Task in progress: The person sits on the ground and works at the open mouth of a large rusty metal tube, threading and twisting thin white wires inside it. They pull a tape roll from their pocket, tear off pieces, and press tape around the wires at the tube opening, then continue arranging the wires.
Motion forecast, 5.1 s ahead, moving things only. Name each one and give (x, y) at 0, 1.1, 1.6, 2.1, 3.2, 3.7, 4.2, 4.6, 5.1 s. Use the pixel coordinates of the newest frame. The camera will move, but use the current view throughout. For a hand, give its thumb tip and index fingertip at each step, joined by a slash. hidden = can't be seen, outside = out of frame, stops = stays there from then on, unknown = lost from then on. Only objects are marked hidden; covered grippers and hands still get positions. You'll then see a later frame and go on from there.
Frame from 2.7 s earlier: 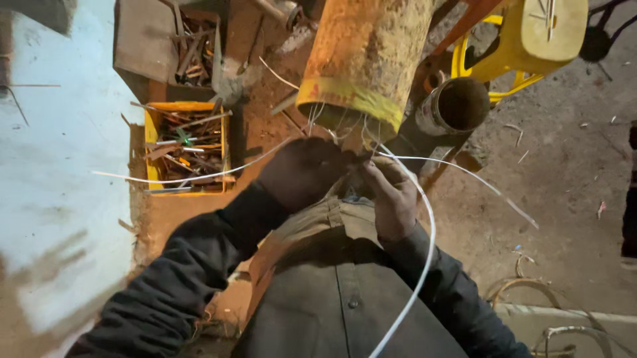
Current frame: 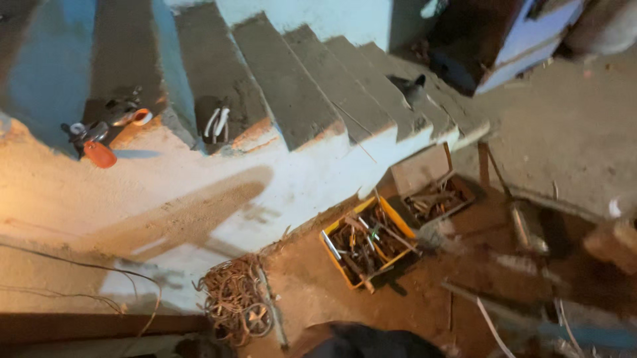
white tape roll: (142, 116) (318, 219) outside outside outside outside outside outside outside

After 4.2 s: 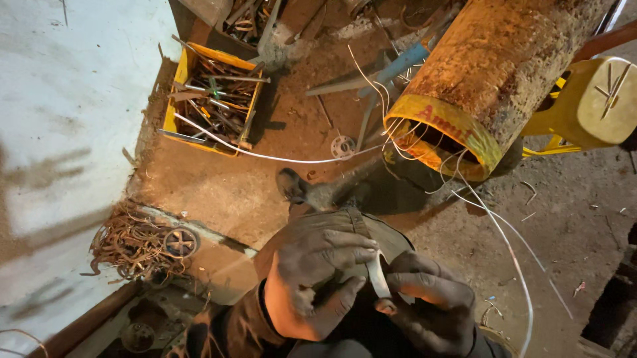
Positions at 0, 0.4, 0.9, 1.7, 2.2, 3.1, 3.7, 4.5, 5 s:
white tape roll: (379, 277) (383, 285) (375, 291) (370, 277) (363, 272) (398, 216) (400, 186) (402, 150) (414, 152)
left hand: (355, 282)/(369, 254) (368, 277)/(368, 256) (362, 280)/(366, 263) (346, 297)/(345, 271) (341, 288)/(343, 267) (378, 232)/(392, 198) (389, 196)/(405, 175) (395, 175)/(410, 157) (395, 182)/(410, 161)
right hand: (377, 308)/(386, 284) (391, 320)/(388, 300) (375, 327)/(374, 305) (351, 309)/(361, 290) (347, 303)/(359, 285) (438, 213)/(429, 201) (426, 173)/(422, 161) (415, 180)/(422, 155) (424, 169)/(420, 160)

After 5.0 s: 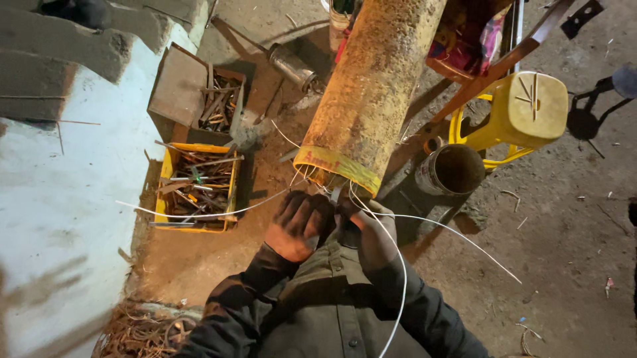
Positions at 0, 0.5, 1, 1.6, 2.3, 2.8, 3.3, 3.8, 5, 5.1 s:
white tape roll: (334, 196) (325, 190) (341, 191) (348, 221) (335, 197) (341, 217) (333, 197) (325, 203) (333, 195) (329, 201)
left hand: (325, 223)/(328, 204) (331, 215)/(314, 198) (331, 206)/(318, 194) (332, 218)/(325, 198) (327, 233)/(308, 185) (329, 219)/(322, 186) (332, 231)/(306, 177) (338, 224)/(340, 187) (339, 217)/(335, 178) (339, 220)/(335, 173)
right hand: (349, 207)/(345, 201) (349, 195)/(345, 207) (358, 201)/(342, 193) (351, 208)/(332, 204) (358, 219)/(349, 211) (350, 221)/(351, 204) (356, 217)/(350, 204) (358, 212)/(351, 204) stops

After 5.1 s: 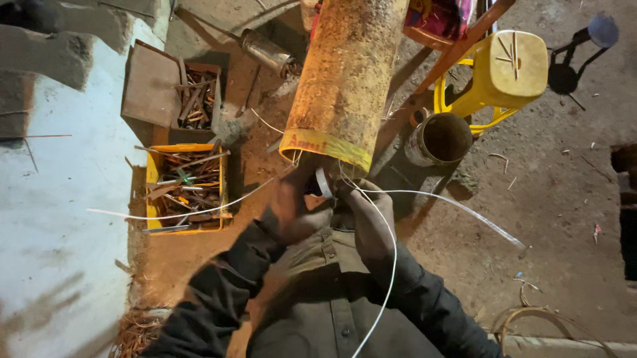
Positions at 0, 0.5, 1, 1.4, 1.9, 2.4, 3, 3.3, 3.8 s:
white tape roll: (322, 183) (316, 172) (322, 173) (326, 174) (325, 165) (320, 159) (326, 169) (330, 173) (321, 172)
left hand: (335, 202)/(325, 154) (329, 189)/(332, 158) (326, 226)/(332, 198) (330, 189)/(311, 155) (335, 183)/(339, 164) (330, 172)/(334, 156) (337, 206)/(321, 170) (331, 189)/(315, 146) (338, 191)/(343, 157)
right hand: (351, 190)/(342, 182) (347, 190)/(342, 183) (345, 195)/(341, 186) (346, 192)/(344, 189) (349, 190)/(347, 184) (352, 191)/(355, 183) (352, 195)/(353, 191) (353, 193)/(358, 187) (346, 191)/(339, 183)

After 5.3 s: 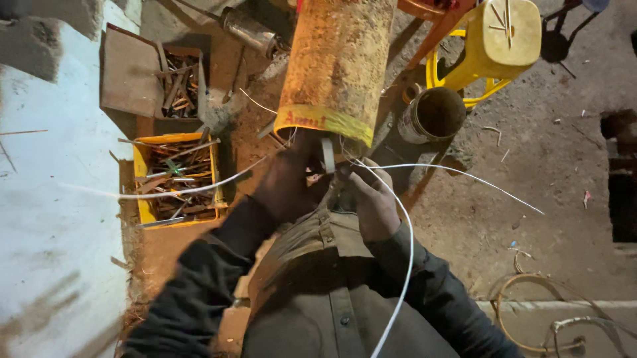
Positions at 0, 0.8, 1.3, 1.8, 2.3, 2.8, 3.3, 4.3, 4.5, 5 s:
white tape roll: (327, 155) (319, 180) (326, 157) (325, 146) (316, 146) (308, 141) (315, 154) (315, 189) (317, 182) (323, 166)
left hand: (337, 171)/(325, 123) (325, 200)/(328, 157) (330, 172)/(322, 129) (336, 169)/(333, 127) (326, 165)/(330, 128) (316, 155)/(324, 143) (329, 171)/(325, 140) (316, 204)/(319, 171) (323, 189)/(324, 166) (325, 175)/(330, 138)

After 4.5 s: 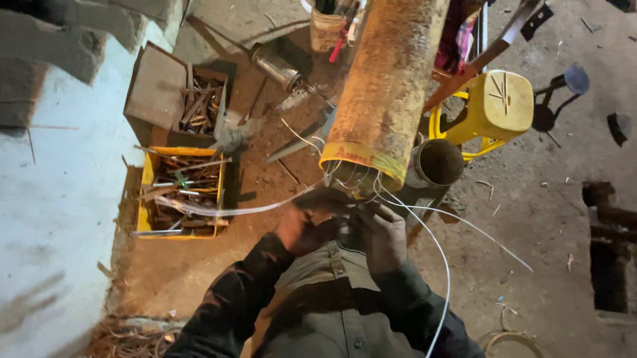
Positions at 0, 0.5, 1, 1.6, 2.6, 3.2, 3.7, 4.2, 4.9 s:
white tape roll: (343, 218) (350, 204) (356, 190) (345, 181) hidden (342, 187) (342, 193) (328, 172) (332, 181)
left hand: (345, 224)/(350, 204) (345, 211)/(355, 179) (356, 209)/(351, 164) (352, 200)/(356, 174) (351, 202)/(349, 164) (350, 205)/(343, 158) (341, 214)/(351, 184) (336, 201)/(341, 174) (339, 201)/(342, 186)
right hand: (365, 210)/(359, 204) (374, 213)/(369, 207) (376, 207)/(370, 202) (367, 204)/(361, 200) (368, 203)/(362, 199) (364, 202)/(356, 201) (366, 198)/(356, 190) (365, 198)/(356, 194) (360, 196)/(350, 190)

